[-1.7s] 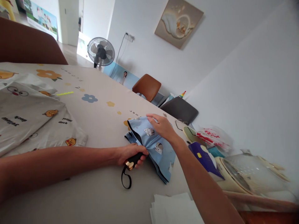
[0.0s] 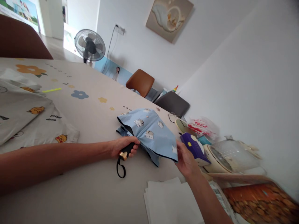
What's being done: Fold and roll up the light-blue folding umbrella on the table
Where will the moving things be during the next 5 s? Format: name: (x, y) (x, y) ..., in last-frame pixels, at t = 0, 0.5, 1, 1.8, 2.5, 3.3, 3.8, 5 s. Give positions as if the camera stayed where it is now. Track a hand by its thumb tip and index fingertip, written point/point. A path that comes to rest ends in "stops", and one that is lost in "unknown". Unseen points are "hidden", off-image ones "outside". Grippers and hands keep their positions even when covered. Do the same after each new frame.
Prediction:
light-blue folding umbrella: (145, 129) (145, 128) (141, 127) (140, 125) (140, 116) (156, 120) (162, 120) (150, 124)
left hand: (140, 143)/(135, 145) (140, 143)/(134, 145) (141, 144)/(134, 147) (140, 142)/(134, 144) (145, 140)/(139, 145) (148, 155)/(146, 155) (139, 123)/(137, 127) (136, 124)/(136, 128)
right hand: (172, 142)/(172, 143) (174, 135)/(167, 136) (144, 128)/(142, 127) (148, 133)/(149, 143) (142, 126)/(133, 137) (146, 131)/(145, 136) (148, 131)/(149, 132) (144, 130)/(141, 135)

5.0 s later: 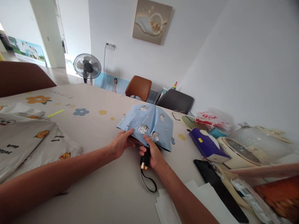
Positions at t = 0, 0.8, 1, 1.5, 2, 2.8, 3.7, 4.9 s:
light-blue folding umbrella: (149, 127) (150, 127) (150, 126) (151, 127) (143, 129) (142, 125) (141, 126) (141, 131)
left hand: (135, 130)/(136, 134) (133, 131)/(133, 133) (134, 132)/(134, 135) (149, 135)/(148, 136) (138, 135)/(145, 131) (122, 114)/(119, 122) (115, 117)/(115, 118) (141, 134)/(144, 132)
right hand: (144, 135)/(142, 140) (148, 133)/(145, 140) (146, 137)/(145, 141) (141, 140)/(143, 142) (137, 147)/(138, 144) (139, 144)/(141, 148) (137, 143)/(138, 148) (143, 135)/(136, 142)

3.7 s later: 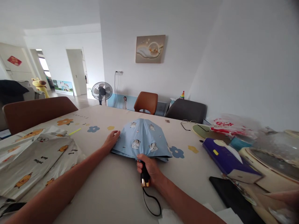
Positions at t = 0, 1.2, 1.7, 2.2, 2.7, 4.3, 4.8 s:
left hand: (119, 131)/(120, 132) (142, 146)/(146, 144) (142, 147)/(146, 146) (141, 147)/(145, 144) (140, 145)/(144, 141) unknown
right hand: (137, 155)/(139, 161) (142, 147)/(137, 154) (137, 154)/(137, 157) (143, 147)/(137, 155) (137, 156)/(138, 159) (137, 158)/(136, 164) (138, 153)/(139, 160)

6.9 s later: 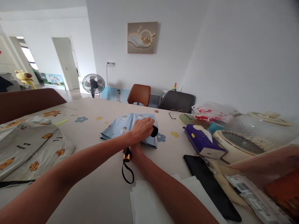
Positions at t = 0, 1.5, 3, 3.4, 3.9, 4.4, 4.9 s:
left hand: (150, 126)/(153, 125) (105, 131)/(110, 129) (129, 118)/(130, 117) (124, 119)/(124, 122) (146, 134)/(148, 124) (155, 125)/(159, 126) (131, 105)/(137, 105)
right hand: (129, 133)/(127, 134) (125, 134)/(127, 139) (124, 138)/(125, 142) (124, 138)/(124, 141) unknown

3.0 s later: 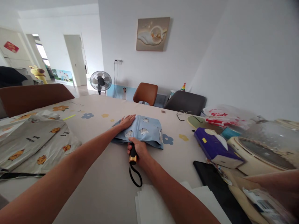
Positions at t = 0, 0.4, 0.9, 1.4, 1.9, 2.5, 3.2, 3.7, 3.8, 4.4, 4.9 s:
light-blue folding umbrella: (139, 131) (138, 130) (137, 130) (138, 129) (138, 132) (135, 130) (134, 130) (133, 129) (132, 130) (129, 129) (130, 130)
left hand: (134, 117)/(135, 116) (129, 118)/(128, 120) (152, 135)/(155, 125) (162, 126)/(166, 127) (138, 104)/(144, 103) (112, 120)/(116, 115) (127, 138)/(140, 135) (127, 134)/(137, 136) (128, 135)/(135, 137) (129, 139)/(132, 140) (129, 139)/(133, 141)

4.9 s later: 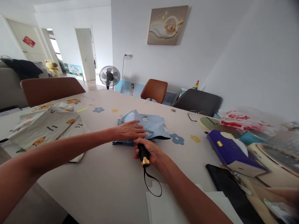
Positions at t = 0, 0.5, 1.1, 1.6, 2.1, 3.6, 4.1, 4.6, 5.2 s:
light-blue folding umbrella: (142, 128) (146, 123) (149, 125) (151, 126) (151, 126) (151, 128) (150, 127) (151, 128) (153, 125)
left hand: (140, 136)/(144, 138) (140, 132)/(149, 132) (133, 128)/(143, 126) (131, 128)/(137, 119) (128, 128)/(129, 120) (164, 139)/(167, 135) (178, 146)/(180, 147) (171, 120)/(174, 121) (147, 103)/(151, 103)
right hand: (134, 141)/(135, 142) (136, 139)/(141, 142) (144, 129)/(144, 136) (146, 131)/(146, 136) (147, 130)/(149, 139) unknown

